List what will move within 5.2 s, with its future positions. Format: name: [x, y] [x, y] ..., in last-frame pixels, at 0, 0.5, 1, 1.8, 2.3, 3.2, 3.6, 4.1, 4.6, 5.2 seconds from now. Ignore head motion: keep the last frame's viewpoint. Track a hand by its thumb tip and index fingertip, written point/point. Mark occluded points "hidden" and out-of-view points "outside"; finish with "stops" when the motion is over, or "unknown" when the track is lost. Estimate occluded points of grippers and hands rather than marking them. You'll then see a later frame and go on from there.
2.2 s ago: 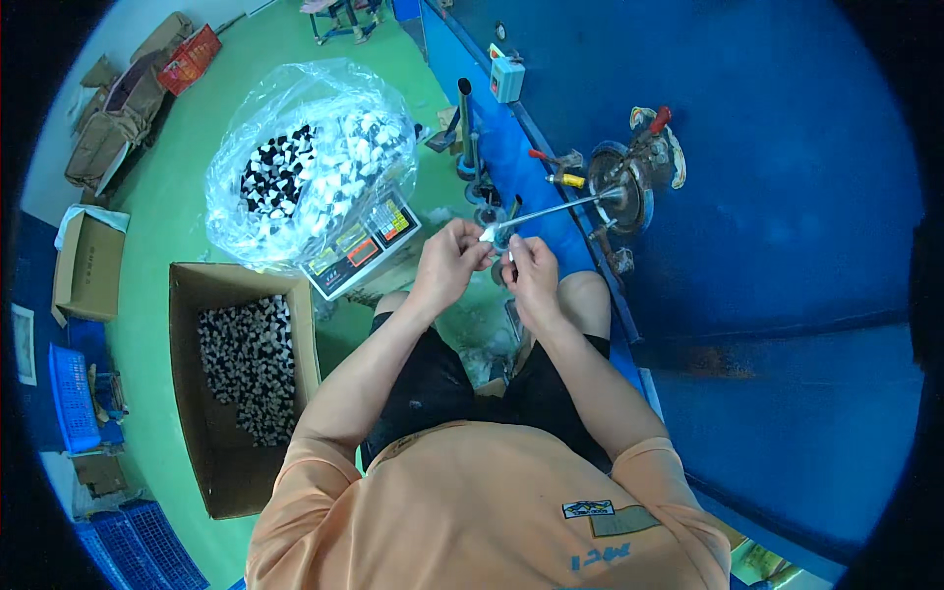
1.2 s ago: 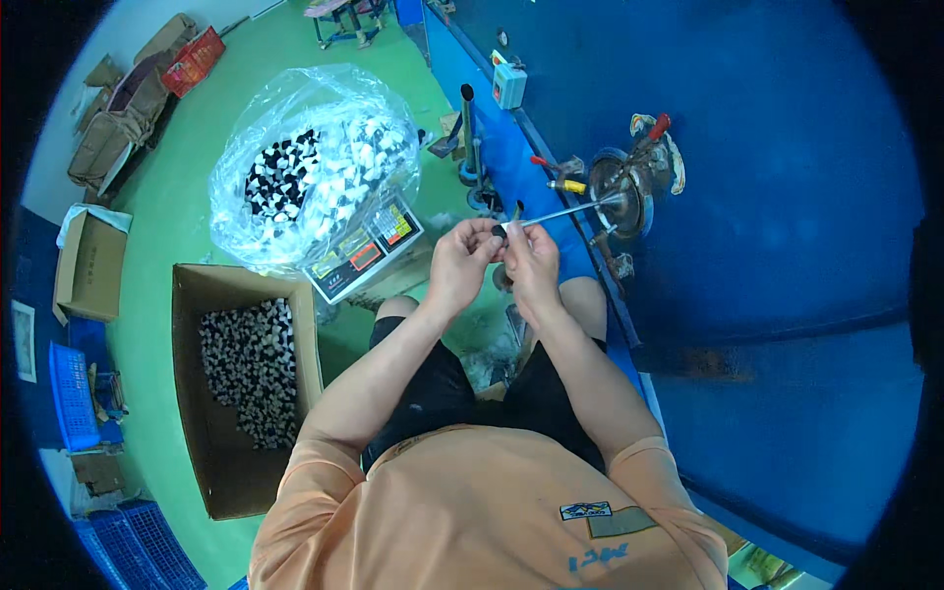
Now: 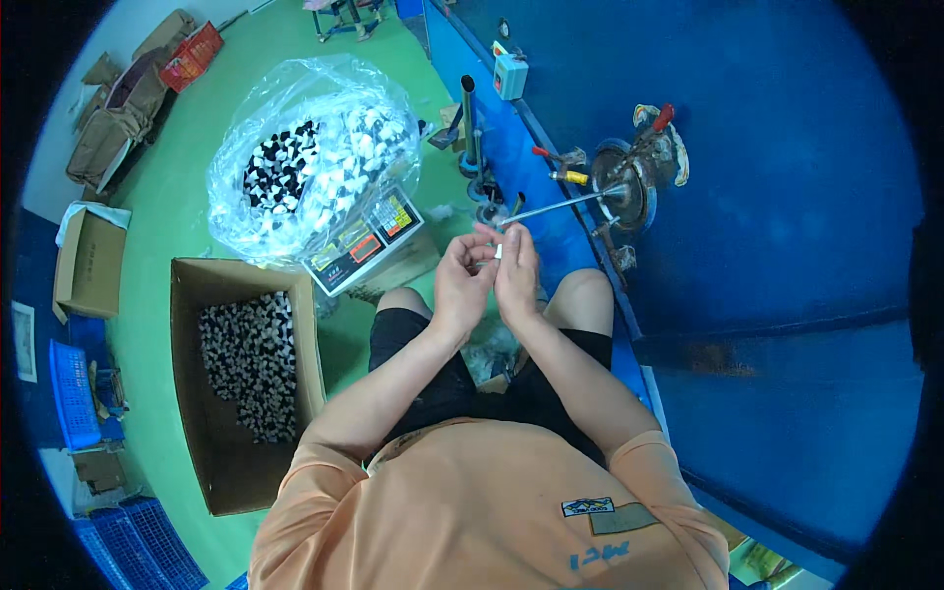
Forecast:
small black and white piece: [497, 252] [491, 234] [497, 226] [489, 225] hidden hidden hidden hidden hidden hidden
small black and white piece: hidden hidden hidden hidden [491, 271] [494, 229] [495, 226] [501, 220] hidden hidden
small black and white piece: hidden hidden hidden hidden hidden hidden hidden hidden [493, 274] [485, 247]
left hand: [492, 263]/[484, 238] [482, 241]/[473, 208] [485, 233]/[475, 200] [484, 230]/[480, 221] [482, 281]/[478, 263] [484, 233]/[490, 234] [488, 233]/[493, 231] [498, 227]/[500, 223] [433, 273]/[426, 256] [478, 257]/[475, 248]

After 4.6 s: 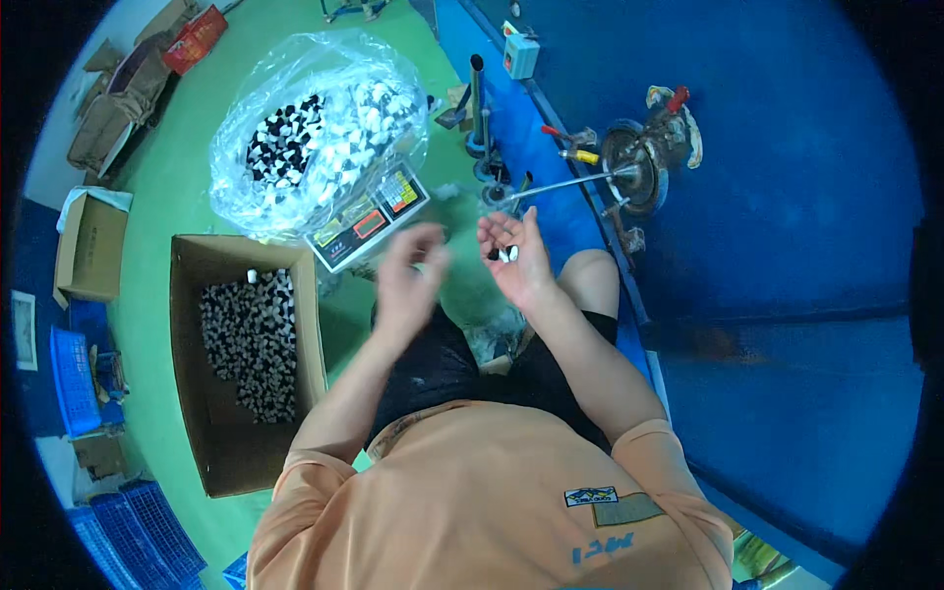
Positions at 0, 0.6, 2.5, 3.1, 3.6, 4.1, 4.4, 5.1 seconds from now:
small black and white piece: [499, 254] [490, 226] hidden hidden hidden hidden hidden hidden
small black and white piece: [512, 254] [514, 244] [493, 237] [487, 216] [503, 221] [502, 222] [501, 225] [502, 204]
left hand: [438, 250]/[431, 233] [483, 236]/[480, 227] [434, 237]/[422, 215] [485, 233]/[484, 221] [489, 224]/[491, 220] [489, 226]/[491, 217] [487, 223]/[488, 214] [491, 211]/[487, 199]
right hand: [529, 208]/[498, 217] [509, 217]/[499, 214] [533, 206]/[494, 215] [499, 219]/[500, 202] [494, 230]/[501, 206] [495, 233]/[489, 205] [491, 235]/[486, 204] [517, 215]/[509, 210]

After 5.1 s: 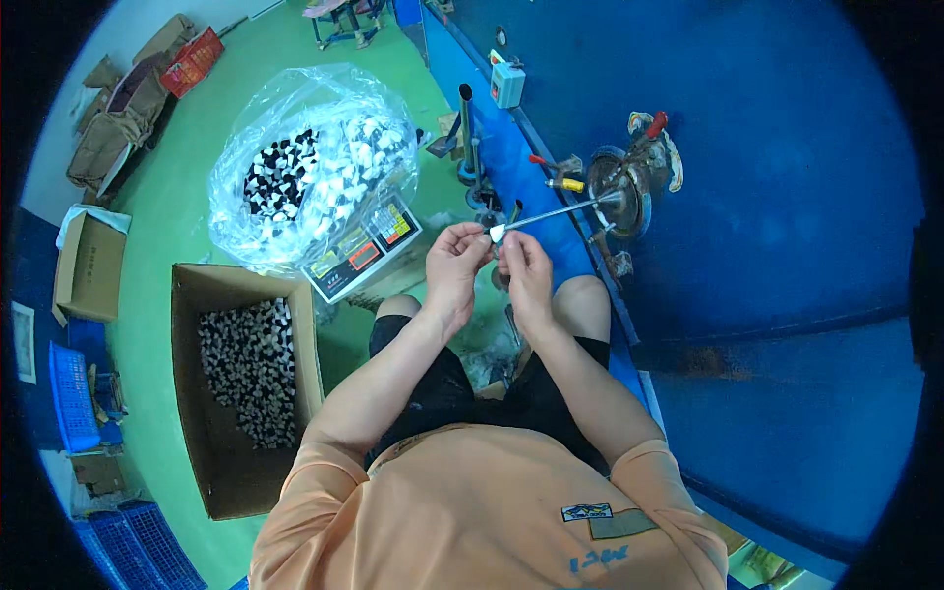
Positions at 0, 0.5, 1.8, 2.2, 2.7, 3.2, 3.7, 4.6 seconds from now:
handful of black and white pieces: hidden hidden hidden hidden [296, 145] [273, 161] [400, 281] [496, 289]
left hand: [483, 240]/[480, 228] [498, 237]/[494, 228] [349, 298]/[347, 289] [302, 172]/[296, 163] [302, 148]/[295, 146] [260, 144]/[278, 145] [401, 266]/[404, 262] [496, 276]/[494, 251]
right hand: [509, 243]/[501, 238] [510, 222]/[501, 231] [488, 295]/[482, 296] [498, 300]/[495, 302] [508, 319]/[506, 321] [442, 277]/[433, 282] [396, 246]/[351, 260] [497, 274]/[477, 263]

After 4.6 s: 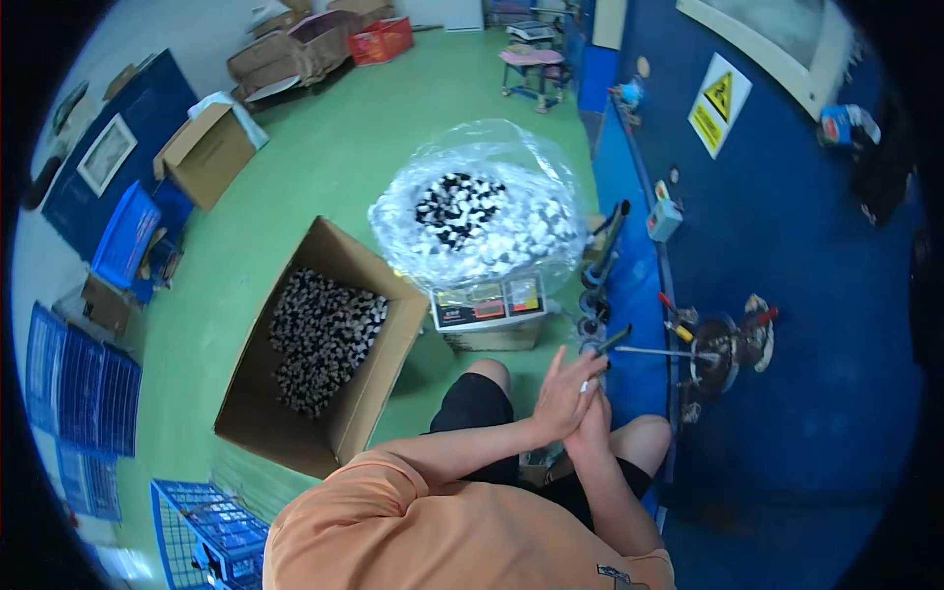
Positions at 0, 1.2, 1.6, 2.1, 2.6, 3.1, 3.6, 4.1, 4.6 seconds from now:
handful of black and white pieces: [588, 388] [585, 371] [590, 369] [605, 377] [604, 374] [615, 382] [618, 378] [627, 365] [632, 364]
small black and white piece: hidden [571, 356] [569, 346] [571, 337] [581, 363] [594, 348] [610, 345] stops
left hand: [596, 377]/[603, 357] [581, 350]/[595, 345] [583, 340]/[601, 338] [584, 335]/[599, 332] [585, 369]/[590, 368] [588, 344]/[589, 347] [602, 343]/[604, 344] [611, 346]/[613, 342] [616, 350]/[619, 342]
right hand: [594, 376]/[582, 360] [605, 355]/[593, 360] [614, 355]/[597, 353] [595, 358]/[585, 357] [592, 358]/[590, 358] [619, 356]/[612, 353] [619, 354]/[612, 353] [629, 341]/[622, 346] [632, 342]/[623, 351]

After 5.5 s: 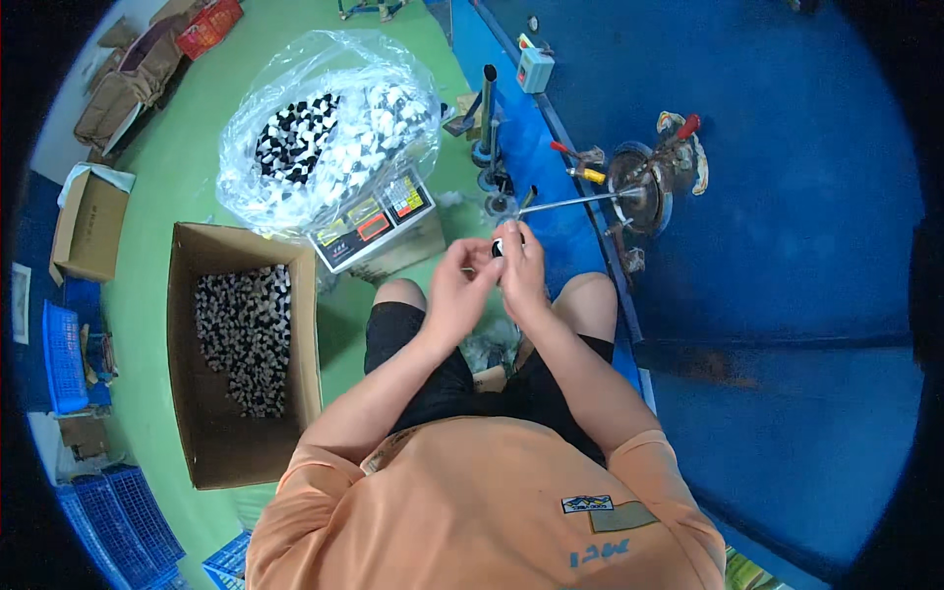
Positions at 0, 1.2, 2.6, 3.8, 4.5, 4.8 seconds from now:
handful of black and white pieces: [504, 257] [530, 238] [511, 265] [525, 244] [511, 261] [502, 260]
small black and white piece: [499, 248] [509, 213] hidden hidden hidden hidden
small black and white piece: hidden hidden [485, 229] [508, 213] hidden hidden
left hand: [487, 260]/[482, 248] [502, 219]/[500, 205] [478, 230]/[479, 226] [506, 220]/[504, 202] [355, 222]/[361, 211] [496, 253]/[495, 242]
right hand: [507, 225]/[494, 236] [525, 211]/[519, 214] [508, 234]/[496, 230] [524, 210]/[518, 215] [519, 226]/[505, 235] [512, 227]/[501, 230]

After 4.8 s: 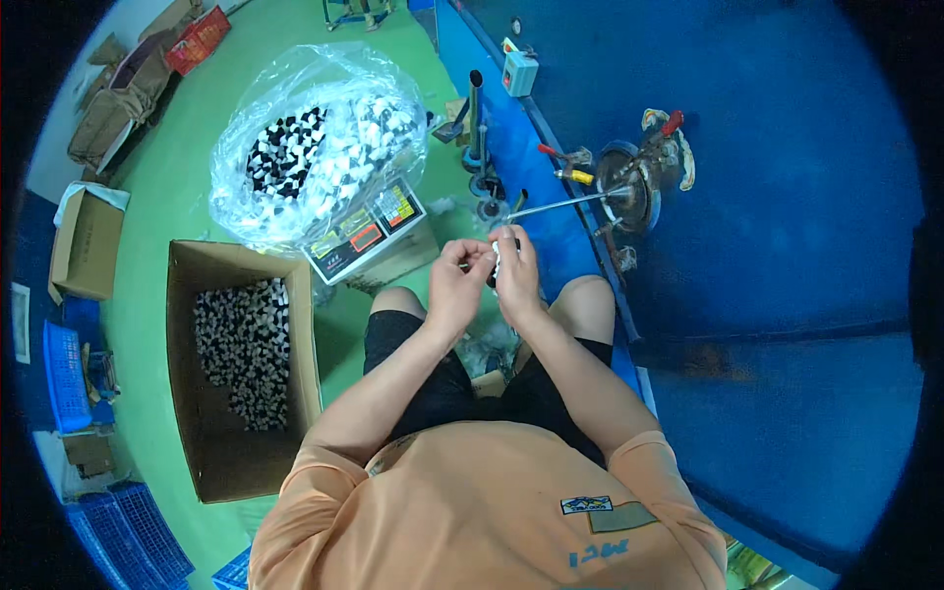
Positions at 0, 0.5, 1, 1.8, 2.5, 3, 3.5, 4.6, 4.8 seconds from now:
handful of black and white pieces: [497, 265] [500, 268] [518, 269] [522, 249] [496, 253] [511, 258] [521, 254] [516, 266] [498, 268]
left hand: [491, 259]/[490, 248] [494, 249]/[496, 242] [490, 235]/[488, 227] [503, 225]/[503, 216] [409, 239]/[409, 230] [474, 235]/[474, 230] [481, 222]/[479, 211] [385, 228]/[390, 228] [471, 264]/[468, 250]
right hand: [506, 232]/[496, 236] [513, 227]/[498, 231] [532, 234]/[518, 235] [526, 210]/[517, 215] [479, 249]/[483, 233] [492, 257]/[496, 229] [507, 247]/[507, 233] [522, 225]/[508, 233] [511, 230]/[492, 238]

